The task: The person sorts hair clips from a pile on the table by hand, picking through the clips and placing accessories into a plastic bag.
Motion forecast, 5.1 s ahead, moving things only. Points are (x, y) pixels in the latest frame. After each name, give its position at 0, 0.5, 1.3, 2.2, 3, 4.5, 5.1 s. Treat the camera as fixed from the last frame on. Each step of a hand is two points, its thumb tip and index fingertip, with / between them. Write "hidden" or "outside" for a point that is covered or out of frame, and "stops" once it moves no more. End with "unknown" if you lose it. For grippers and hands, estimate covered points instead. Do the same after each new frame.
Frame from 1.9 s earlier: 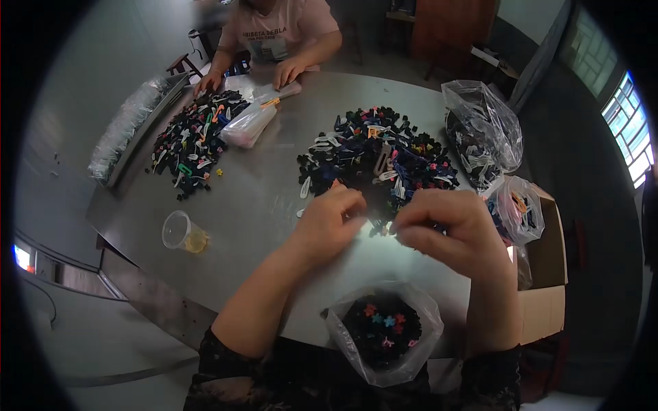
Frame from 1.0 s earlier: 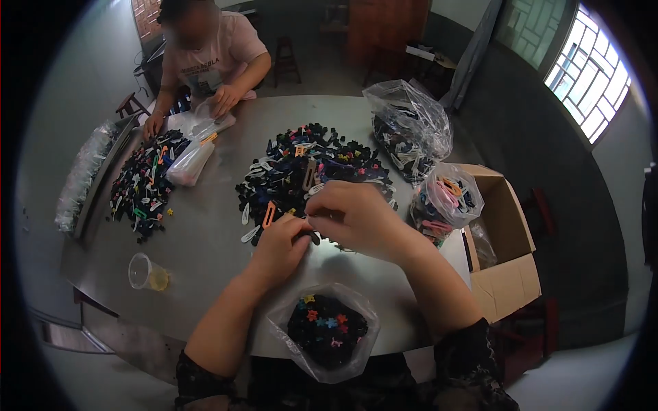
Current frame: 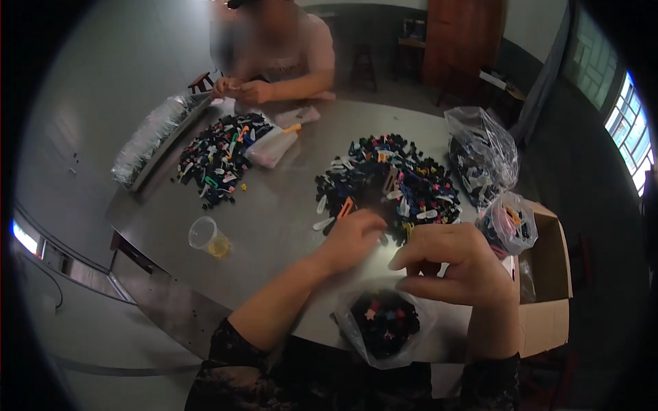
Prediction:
left hand: (378, 238)/(383, 227) (380, 228)/(379, 210) (336, 193)/(337, 197) (357, 226)/(355, 219) (370, 217)/(370, 218) (346, 222)/(345, 218) (364, 252)/(359, 239)
right hand: (402, 288)/(398, 270) (383, 233)/(378, 221) (381, 231)/(376, 224) (406, 208)/(405, 195) (376, 226)/(374, 208) (403, 208)/(405, 193) (408, 209)/(411, 194)

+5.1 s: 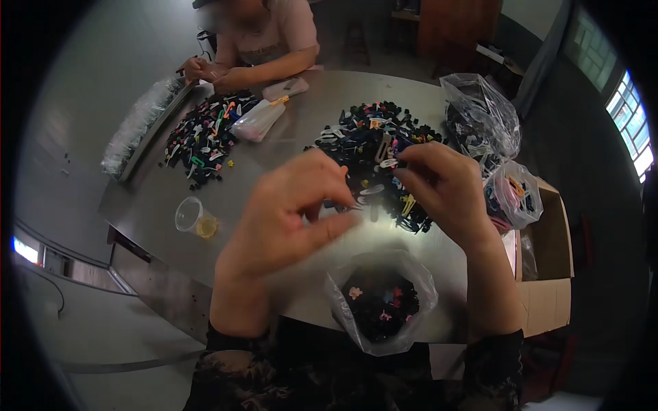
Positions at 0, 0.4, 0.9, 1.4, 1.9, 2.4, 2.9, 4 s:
pink flower clip: hidden hidden hidden hidden hidden (346, 176) hidden (372, 313)
small black claw clip: (400, 164) (417, 239) hidden hidden hidden hidden hidden hidden
small black claw clip: hidden hidden hidden (358, 184) (393, 223) hidden hidden hidden
left hand: (352, 224)/(347, 208) (321, 201)/(326, 199) (329, 184)/(330, 184) (353, 177)/(354, 186) (347, 192)/(337, 193) (342, 179)/(335, 176) (362, 295)/(362, 281) (348, 197)/(342, 195)
right hand: (403, 175)/(406, 159) (413, 256)/(409, 227) (371, 204)/(364, 192) (358, 199)/(360, 176) (395, 218)/(393, 210) (375, 201)/(376, 199) (376, 200)/(378, 196) (419, 166)/(427, 150)

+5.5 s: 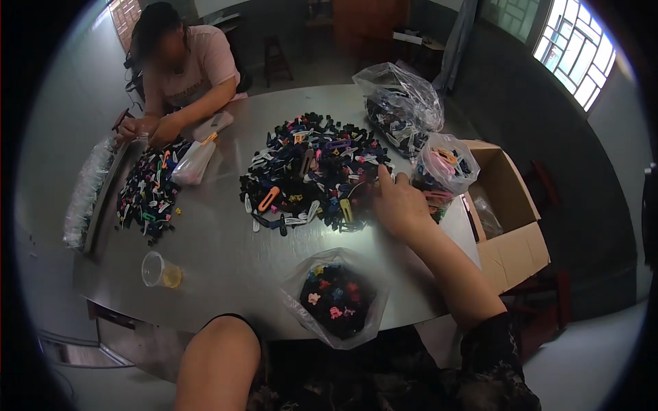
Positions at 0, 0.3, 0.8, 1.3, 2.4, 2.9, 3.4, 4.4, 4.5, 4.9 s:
large yellow hair clip: (347, 211) (347, 211) (347, 211) (347, 211) (344, 208) (317, 143) (322, 171) stops
pile of assorted hair clips: (314, 171) (314, 171) (314, 171) (314, 171) (304, 174) (292, 176) (304, 176) (311, 171) stops
left hand: outside (176, 375)/(190, 381) (161, 330)/(171, 340) (150, 325)/(157, 336) (142, 296)/(140, 307) (139, 275)/(133, 284) (123, 266)/(113, 273) (420, 330)/(458, 281) (448, 359)/(487, 324) (499, 381)/(536, 359)
right hand: (381, 199)/(386, 174) (370, 187)/(369, 170) (358, 154)/(361, 144) (339, 135)/(350, 130) (343, 225)/(343, 185) (316, 152)/(316, 135) (354, 165)/(363, 144) (369, 176)/(367, 182) (373, 175)/(371, 180) (365, 184)/(367, 186)

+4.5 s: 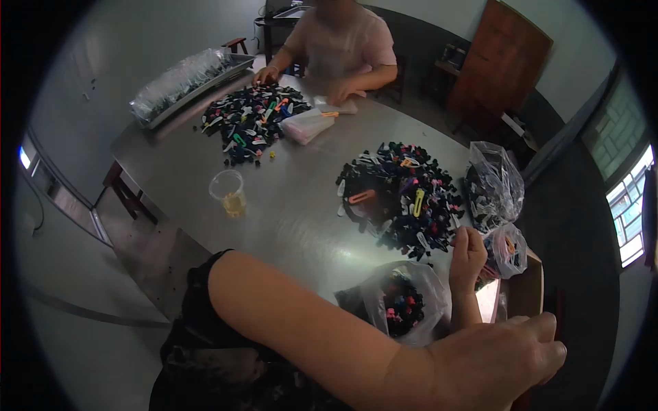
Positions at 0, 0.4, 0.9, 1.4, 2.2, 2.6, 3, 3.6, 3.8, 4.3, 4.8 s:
large orange hair clip: (362, 196) (362, 196) (362, 196) (362, 196) (362, 196) (367, 194) (387, 193) (433, 232) (517, 229) (513, 240) (509, 248)
left hand: (495, 361)/(525, 343) (501, 403)/(530, 393) outside/(540, 403) (503, 410)/(540, 400) (449, 380)/(507, 378) (368, 197)/(362, 195) (386, 201)/(383, 196) (429, 239)/(432, 228) (399, 197)/(396, 189) (398, 208)/(400, 198) (402, 224)/(408, 196)
right hand: (460, 228)/(454, 231) (451, 231)/(449, 234) (452, 229)/(450, 232) (449, 230)/(448, 233) (451, 230)/(450, 233) (439, 236)/(442, 232) (434, 234)/(434, 230) (450, 234)/(447, 227) (527, 233)/(532, 222) (494, 232)/(499, 222) (420, 212)/(425, 196)

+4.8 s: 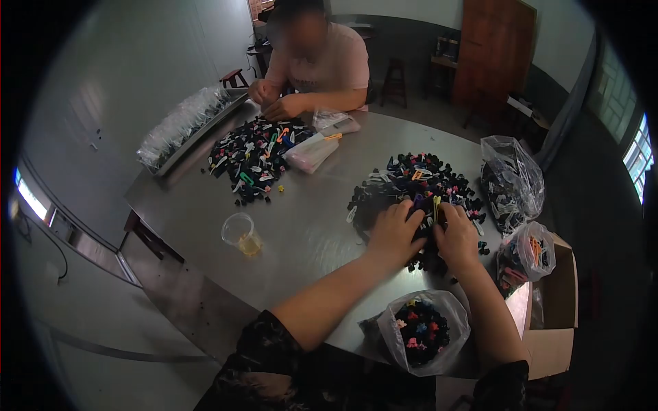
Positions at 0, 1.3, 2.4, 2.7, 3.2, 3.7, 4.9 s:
large yellow hair clip: (437, 209) (539, 243) hidden hidden hidden hidden hidden
left hand: (421, 242)/(422, 212) (403, 219)/(390, 196) (414, 227)/(413, 192) (384, 205)/(375, 192) (381, 243)/(385, 229) (388, 256)/(383, 247) (380, 257)/(382, 252)
right hand: (438, 226)/(440, 209) (550, 245)/(552, 241) (429, 234)/(441, 197) (439, 208)/(452, 178) (429, 250)/(425, 238) (449, 235)/(452, 216) (445, 231)/(450, 214)

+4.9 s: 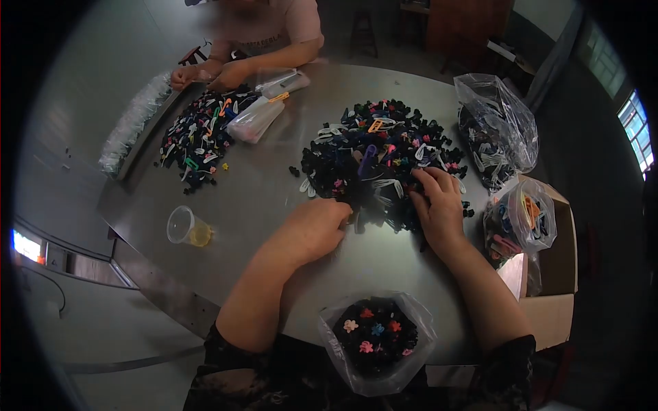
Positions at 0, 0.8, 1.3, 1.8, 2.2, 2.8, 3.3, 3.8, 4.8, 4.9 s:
left hand: (335, 232)/(337, 225) (316, 182)/(316, 174) (330, 184)/(333, 173) (347, 215)/(349, 203) (350, 200)/(351, 197) (375, 228)/(378, 218) (370, 244)/(378, 235) (380, 337)/(392, 318) (378, 209)/(382, 205) (378, 213)/(383, 207)
right hand: (415, 193)/(418, 171) (416, 191)/(417, 177) (439, 181)/(438, 170) (434, 184)/(434, 171) (432, 184)/(432, 172) (431, 185)/(431, 172) (430, 186)/(430, 172) (427, 185)/(426, 173) (418, 216)/(417, 207) (439, 203)/(439, 196)

